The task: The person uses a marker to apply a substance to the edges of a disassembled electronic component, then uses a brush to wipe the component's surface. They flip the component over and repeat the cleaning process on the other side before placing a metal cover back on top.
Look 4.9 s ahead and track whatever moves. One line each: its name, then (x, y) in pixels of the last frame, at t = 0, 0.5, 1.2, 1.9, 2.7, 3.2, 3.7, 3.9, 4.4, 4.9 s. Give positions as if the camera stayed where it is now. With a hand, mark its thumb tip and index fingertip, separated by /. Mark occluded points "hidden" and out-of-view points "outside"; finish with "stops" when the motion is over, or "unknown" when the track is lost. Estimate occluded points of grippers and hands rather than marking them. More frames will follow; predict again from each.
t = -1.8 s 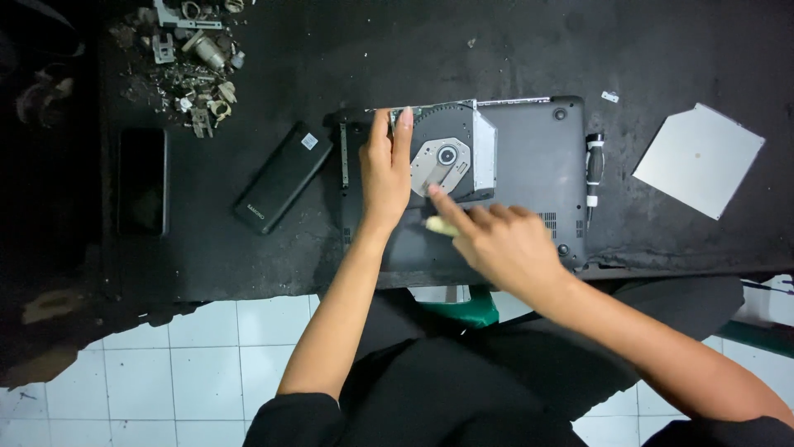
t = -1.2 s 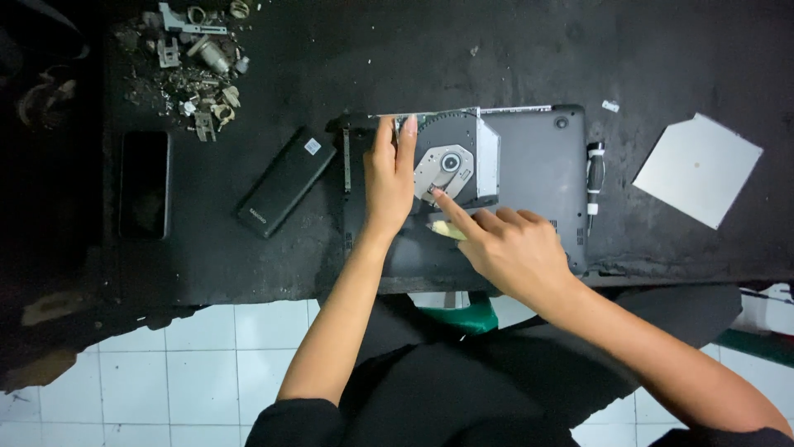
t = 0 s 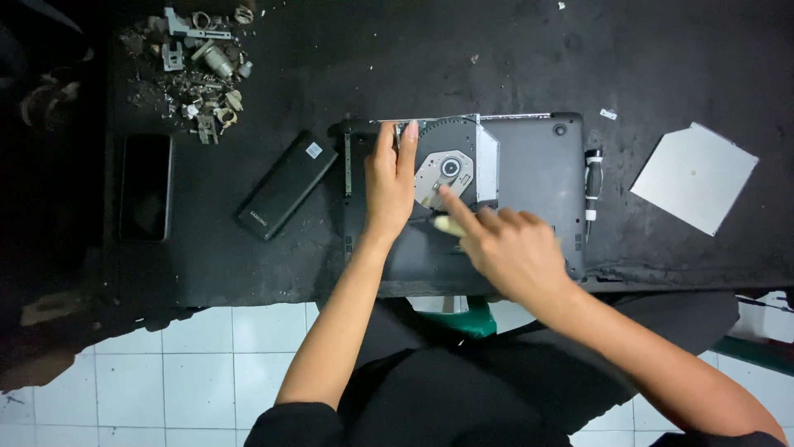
wooden-handled paintbrush: (452, 226) (442, 241) (450, 231) (447, 230) (457, 224) (455, 223) (449, 231) (447, 230) (450, 227) (460, 217)
left hand: (410, 131)/(415, 125) (411, 127)/(417, 130) (409, 131)/(415, 130) (409, 129)/(415, 128) (410, 129)/(417, 135) (411, 132)/(416, 126) (410, 127)/(413, 123) (407, 127)/(412, 123) (407, 137)/(405, 120) (410, 131)/(405, 112)
right hand: (472, 235)/(444, 196) (463, 242)/(432, 211) (473, 239)/(445, 202) (468, 238)/(437, 199) (479, 238)/(451, 198) (476, 234)/(447, 193) (471, 238)/(440, 202) (467, 237)/(439, 201) (474, 235)/(440, 197) (484, 229)/(453, 190)

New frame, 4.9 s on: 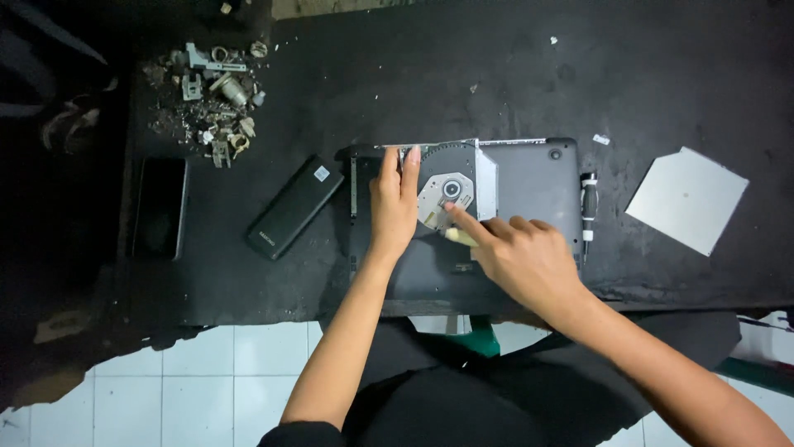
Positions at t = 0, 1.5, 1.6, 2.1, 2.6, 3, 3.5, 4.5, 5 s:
wooden-handled paintbrush: (462, 237) (451, 250) (445, 258) stops
right hand: (484, 249)/(454, 211) (470, 254)/(444, 220) (466, 261)/(440, 230) (466, 263)/(440, 231) (464, 259)/(439, 226) (463, 262)/(441, 231) (463, 260)/(440, 227) (470, 255)/(443, 220) (465, 260)/(441, 224)

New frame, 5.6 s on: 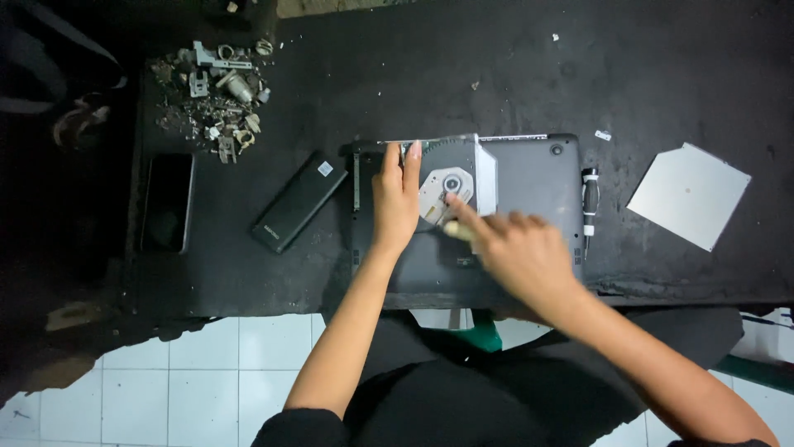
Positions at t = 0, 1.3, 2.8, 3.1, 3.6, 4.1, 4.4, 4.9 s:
slim optical disc drive: (445, 181) (444, 181) (455, 161) (436, 200) (492, 238) (503, 242) (508, 247) (494, 243)
wooden-handled paintbrush: (460, 231) (445, 261) (614, 354) (643, 368) stops
left hand: (413, 152)/(411, 137) (413, 146)/(417, 140) (394, 138)/(396, 126) (466, 157)/(511, 190) (554, 205)/(592, 248) (540, 203)/(590, 247) (529, 202)/(584, 246) (518, 195)/(587, 245)
right hand: (478, 237)/(451, 201) (462, 258)/(437, 225) (577, 346)/(556, 319) (632, 348)/(605, 329) (626, 345)/(596, 333) stops

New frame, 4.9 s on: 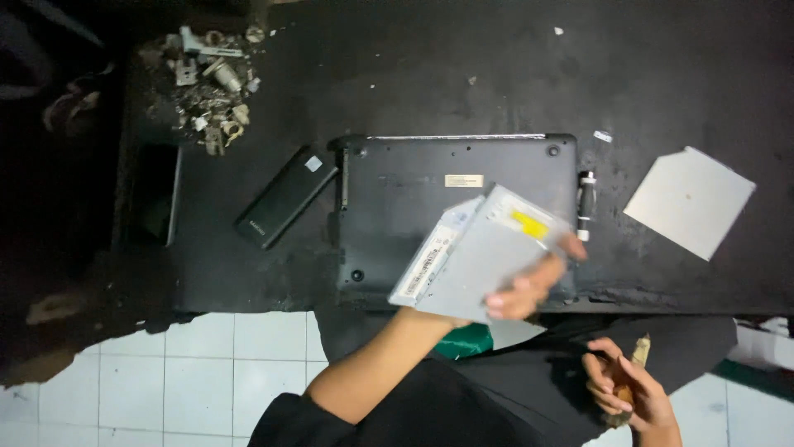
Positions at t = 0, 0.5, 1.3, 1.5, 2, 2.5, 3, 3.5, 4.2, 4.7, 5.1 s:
slim optical disc drive: (479, 252) (429, 217) (428, 228) (428, 229) (428, 225) (420, 221) (424, 220) (422, 220) (420, 219) (416, 214) (416, 214)
wooden-handled paintbrush: (630, 380) (688, 351) (633, 135) stops
silver metal drive cover: (690, 201) (690, 201) (690, 201) (690, 201) (674, 206) (673, 215) (661, 219) stops
left hand: (507, 203)/(574, 259) (420, 207)/(400, 176) (416, 215)/(402, 178) (416, 216)/(402, 178) (424, 228)/(395, 167) (391, 206)/(384, 171) (413, 217)/(399, 187) (415, 216)/(393, 184) (414, 212)/(386, 181) (408, 207)/(385, 180) (405, 205)/(381, 183)
right hand: (619, 354)/(588, 344) (645, 334)/(613, 321) (665, 115)/(694, 94) (652, 210)/(709, 126) (644, 230)/(665, 152) (647, 228)/(683, 155) (614, 129)/(644, 160) (464, 216)/(469, 210) (459, 205)/(469, 219) (458, 211)/(469, 231) (461, 216)/(473, 231)

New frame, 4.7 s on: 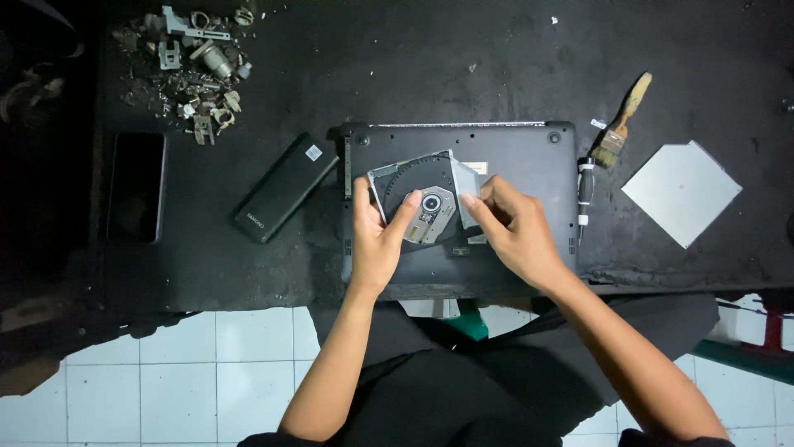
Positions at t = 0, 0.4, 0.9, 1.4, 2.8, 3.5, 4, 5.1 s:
wooden-handled paintbrush: (622, 122) (622, 122) (622, 122) (625, 110) (503, 236) (481, 188) (482, 193) (469, 235)
left hand: (421, 193)/(394, 167) (419, 191)/(391, 169) (399, 192)/(376, 168) (369, 196)/(382, 178) (401, 190)/(401, 172) (397, 188)/(404, 169) (378, 186)/(397, 171) (375, 189)/(396, 175)
right hand: (466, 197)/(477, 217) (468, 202)/(480, 217) (645, 97)/(658, 133) (619, 116)/(632, 128) (487, 240)/(496, 235) (459, 188)/(469, 177) (468, 195)/(473, 182) (447, 238)/(442, 230)

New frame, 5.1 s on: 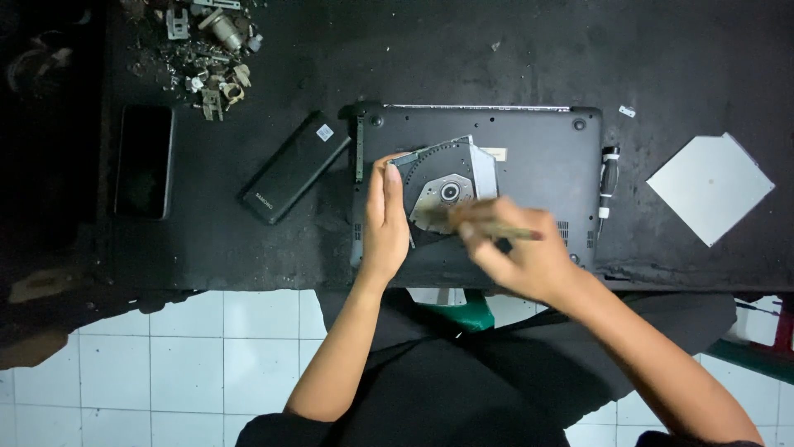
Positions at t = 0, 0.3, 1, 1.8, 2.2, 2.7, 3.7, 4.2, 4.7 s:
wooden-handled paintbrush: (484, 225) (484, 228) (448, 222) (538, 189) (487, 176) (519, 234) (520, 159) (699, 149) (664, 155)
left hand: (387, 173)/(410, 158) (392, 171)/(415, 156) (383, 171)/(415, 161) (387, 169)/(410, 155) (385, 174)/(411, 159) (388, 170)/(410, 152) (397, 173)/(405, 156) (430, 182)/(413, 160) (429, 179)/(415, 158)
right hand: (461, 227)/(456, 218) (451, 226)/(454, 221) (434, 239)/(450, 226) (520, 187)/(530, 183) (475, 178)/(486, 176) (512, 231)/(522, 237) (501, 159)/(505, 150) (675, 141)/(694, 150) (511, 182)/(507, 175)

